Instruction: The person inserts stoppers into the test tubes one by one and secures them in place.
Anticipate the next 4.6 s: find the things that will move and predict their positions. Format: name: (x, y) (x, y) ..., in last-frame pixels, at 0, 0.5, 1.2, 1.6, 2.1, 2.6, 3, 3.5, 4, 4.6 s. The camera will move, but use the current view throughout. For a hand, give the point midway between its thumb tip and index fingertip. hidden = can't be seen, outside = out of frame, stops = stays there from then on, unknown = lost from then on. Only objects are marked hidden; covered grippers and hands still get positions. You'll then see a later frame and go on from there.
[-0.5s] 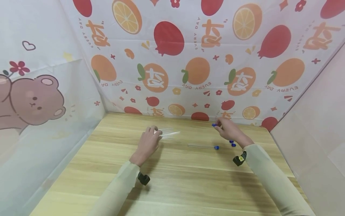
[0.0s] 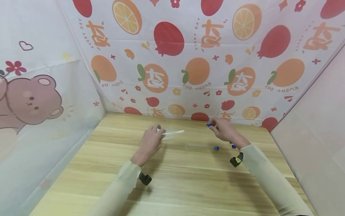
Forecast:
clear glass test tube: (171, 133) (174, 132) (177, 133) (179, 133) (181, 133) (181, 135) (182, 135) (180, 132) (185, 131) (196, 129)
blue stopper: (209, 125) (204, 126) (200, 130) (197, 131) (196, 132) (195, 134) (195, 133) (193, 129) (198, 127) (210, 126)
left hand: (155, 134) (158, 134) (160, 134) (162, 133) (163, 134) (164, 135) (164, 136) (163, 133) (169, 134) (174, 133)
right hand: (201, 127) (195, 129) (191, 132) (188, 133) (187, 135) (187, 136) (186, 136) (185, 131) (191, 128) (203, 126)

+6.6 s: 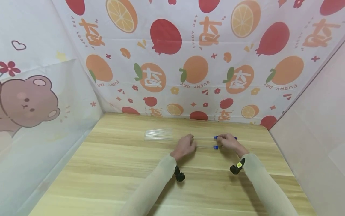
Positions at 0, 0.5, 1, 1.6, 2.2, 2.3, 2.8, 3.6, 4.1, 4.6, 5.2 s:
left hand: (186, 141) (185, 144) (186, 145) (187, 144) (187, 143) (187, 143) (178, 139) (153, 141) (148, 142) (145, 143) (142, 141)
right hand: (210, 139) (209, 142) (209, 141) (208, 141) (211, 138) (212, 136) (220, 133) (228, 146) stops

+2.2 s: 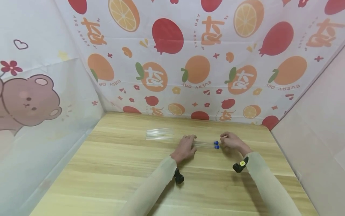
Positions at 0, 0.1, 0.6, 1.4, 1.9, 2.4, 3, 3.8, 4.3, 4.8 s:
blue stopper: hidden hidden (235, 146) (235, 146) hidden hidden (237, 143) (238, 139) (236, 134) (235, 132)
left hand: (188, 143) (188, 143) (179, 139) (154, 141) (149, 141) (146, 142) (142, 141) (144, 142) stops
right hand: (212, 138) (214, 137) (221, 134) (229, 147) (227, 148) (230, 150) (230, 148) (231, 139) (229, 135) (228, 132)

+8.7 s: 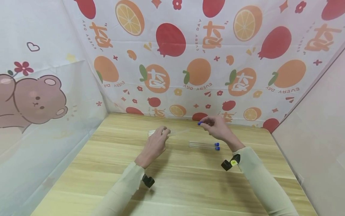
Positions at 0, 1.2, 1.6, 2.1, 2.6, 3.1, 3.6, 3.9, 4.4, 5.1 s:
clear glass test tube: (177, 133) (181, 132) (181, 132) (181, 133) (181, 134) (185, 135) (187, 134) (186, 136) (188, 137) (191, 133)
blue stopper: (199, 123) (194, 128) (194, 129) (194, 130) (193, 131) (197, 132) (199, 129) (197, 130) (199, 130) (203, 128)
left hand: (159, 135) (163, 134) (165, 135) (166, 135) (165, 135) (169, 138) (170, 138) (171, 140) (173, 140) (176, 136)
right hand: (191, 125) (186, 129) (186, 130) (187, 133) (185, 133) (190, 132) (191, 129) (190, 129) (192, 130) (195, 129)

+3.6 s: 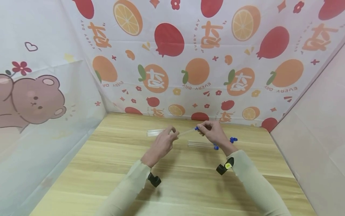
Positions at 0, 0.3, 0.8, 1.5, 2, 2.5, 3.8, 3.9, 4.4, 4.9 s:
clear glass test tube: (185, 133) (184, 135) (186, 136) (190, 132) (195, 129) (198, 129) (201, 131) (201, 131) (201, 135) (201, 137)
blue stopper: (197, 128) (195, 129) (198, 130) (201, 128) (208, 125) (212, 125) (216, 129) (216, 130) (215, 134) (215, 136)
left hand: (168, 137) (169, 139) (171, 139) (174, 136) (175, 134) (177, 133) (180, 134) (180, 134) (179, 136) (181, 138)
right hand: (189, 128) (188, 129) (190, 130) (193, 128) (200, 124) (204, 124) (209, 128) (209, 129) (208, 133) (209, 135)

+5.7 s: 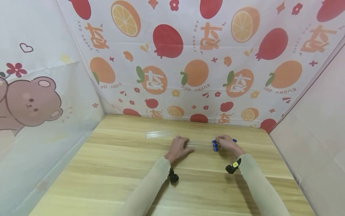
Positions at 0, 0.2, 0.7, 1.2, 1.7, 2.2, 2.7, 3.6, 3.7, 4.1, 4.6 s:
left hand: (183, 145) (183, 145) (183, 146) (183, 145) (183, 145) (181, 143) (168, 140) (145, 141) (144, 141) (139, 143) (137, 143)
right hand: (208, 139) (207, 139) (208, 141) (208, 142) (208, 141) (211, 136) (220, 132) (223, 142) (223, 143) (223, 145) (223, 146)

